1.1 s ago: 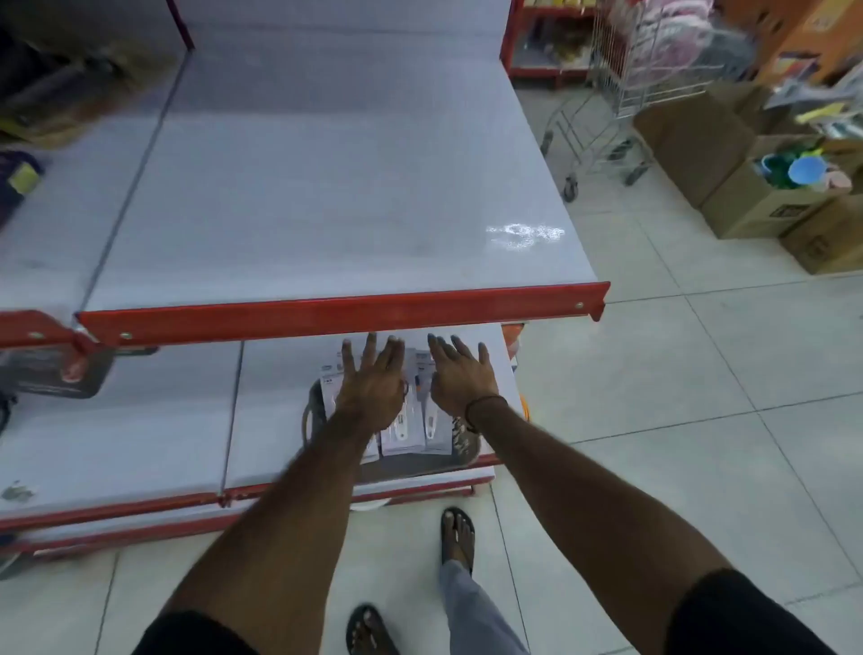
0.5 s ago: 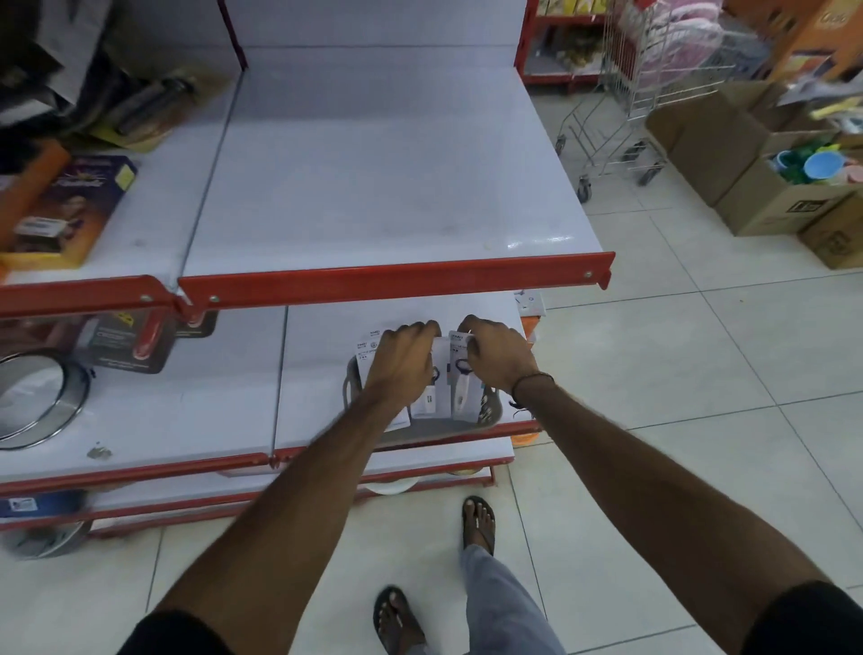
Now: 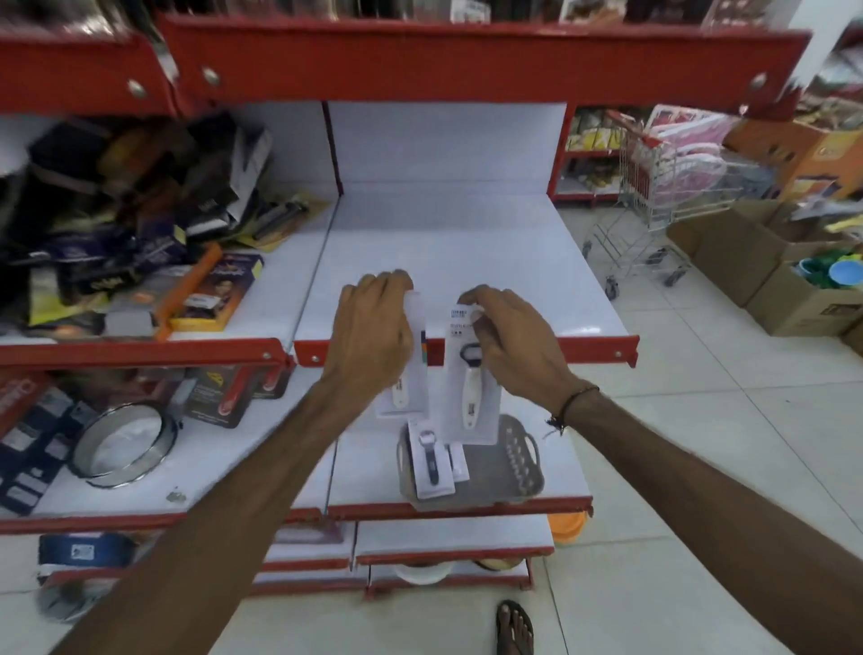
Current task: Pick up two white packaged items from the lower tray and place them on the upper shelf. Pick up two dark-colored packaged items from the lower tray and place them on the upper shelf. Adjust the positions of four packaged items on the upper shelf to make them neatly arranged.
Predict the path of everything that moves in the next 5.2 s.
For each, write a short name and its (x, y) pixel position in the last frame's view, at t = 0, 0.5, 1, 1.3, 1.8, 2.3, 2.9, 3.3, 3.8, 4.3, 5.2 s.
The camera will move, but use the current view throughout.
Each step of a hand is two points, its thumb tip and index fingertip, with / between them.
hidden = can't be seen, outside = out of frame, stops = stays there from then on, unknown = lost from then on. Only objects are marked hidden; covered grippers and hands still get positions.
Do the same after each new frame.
packaged white bottle opener: (403, 358) (374, 280) (381, 309) stops
packaged white bottle opener: (472, 374) (434, 272) (429, 302) stops
packaged dark bottle opener: (430, 456) (430, 456) (430, 456) (430, 456) (430, 456) (430, 456) (443, 427) (483, 328) (482, 284) (479, 314) (479, 314)
packaged dark bottle opener: (457, 459) (457, 459) (457, 459) (457, 459) (457, 459) (457, 459) (472, 422) (556, 331) (534, 279) (525, 317) (525, 317)
left hand: (384, 310)/(399, 285) (371, 225)/(375, 216) (378, 277)/(384, 256) (385, 299)/(388, 270) (430, 431)/(425, 407) (419, 421)/(416, 408) (437, 417)/(449, 394) (467, 273)/(488, 258) (470, 237)/(486, 237) (439, 269)/(443, 255) (385, 324)/(386, 296)
right hand: (480, 309)/(464, 295) (441, 219)/(427, 213) (436, 261)/(422, 250) (449, 277)/(442, 268) (455, 426)/(455, 401) (453, 412)/(445, 390) (486, 405)/(471, 387) (572, 272)/(555, 265) (543, 227)/(528, 228) (511, 272)/(507, 259) (438, 329)/(428, 293)

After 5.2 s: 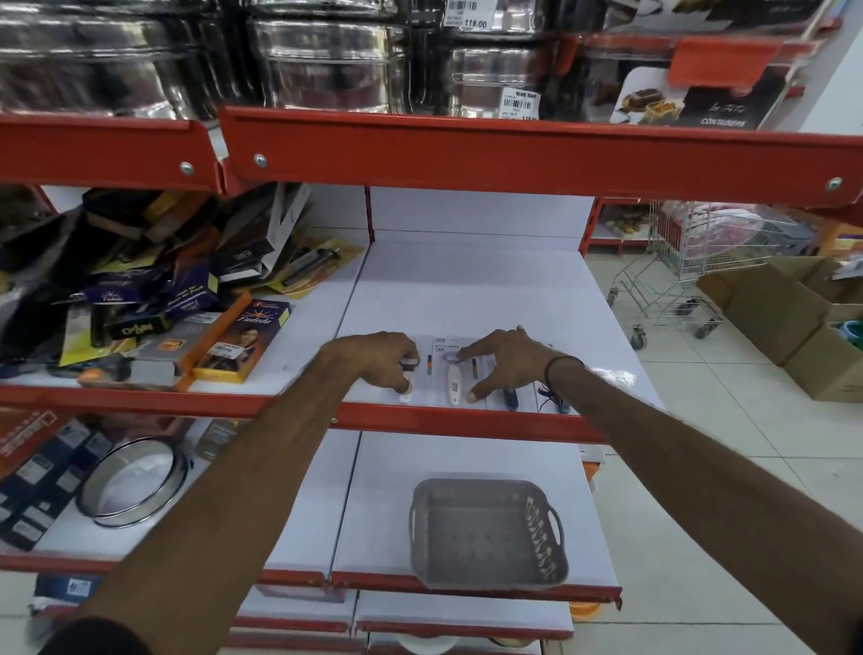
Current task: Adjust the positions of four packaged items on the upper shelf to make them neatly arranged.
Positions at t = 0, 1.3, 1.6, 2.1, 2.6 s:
packaged white bottle opener: (409, 370) (411, 348) stops
packaged white bottle opener: (454, 371) (460, 395) stops
packaged dark bottle opener: (508, 392) (504, 375) stops
packaged dark bottle opener: (554, 397) (558, 378) (555, 377) (551, 378) (548, 378)
left hand: (410, 388)/(412, 356) (500, 394)/(495, 356) (496, 407)/(494, 364) (497, 405)/(499, 357) (497, 405)/(506, 361)
right hand: (466, 399)/(457, 356) (571, 398)/(557, 348) (572, 405)/(555, 356) (570, 406)/(552, 359) (564, 404)/(548, 359)

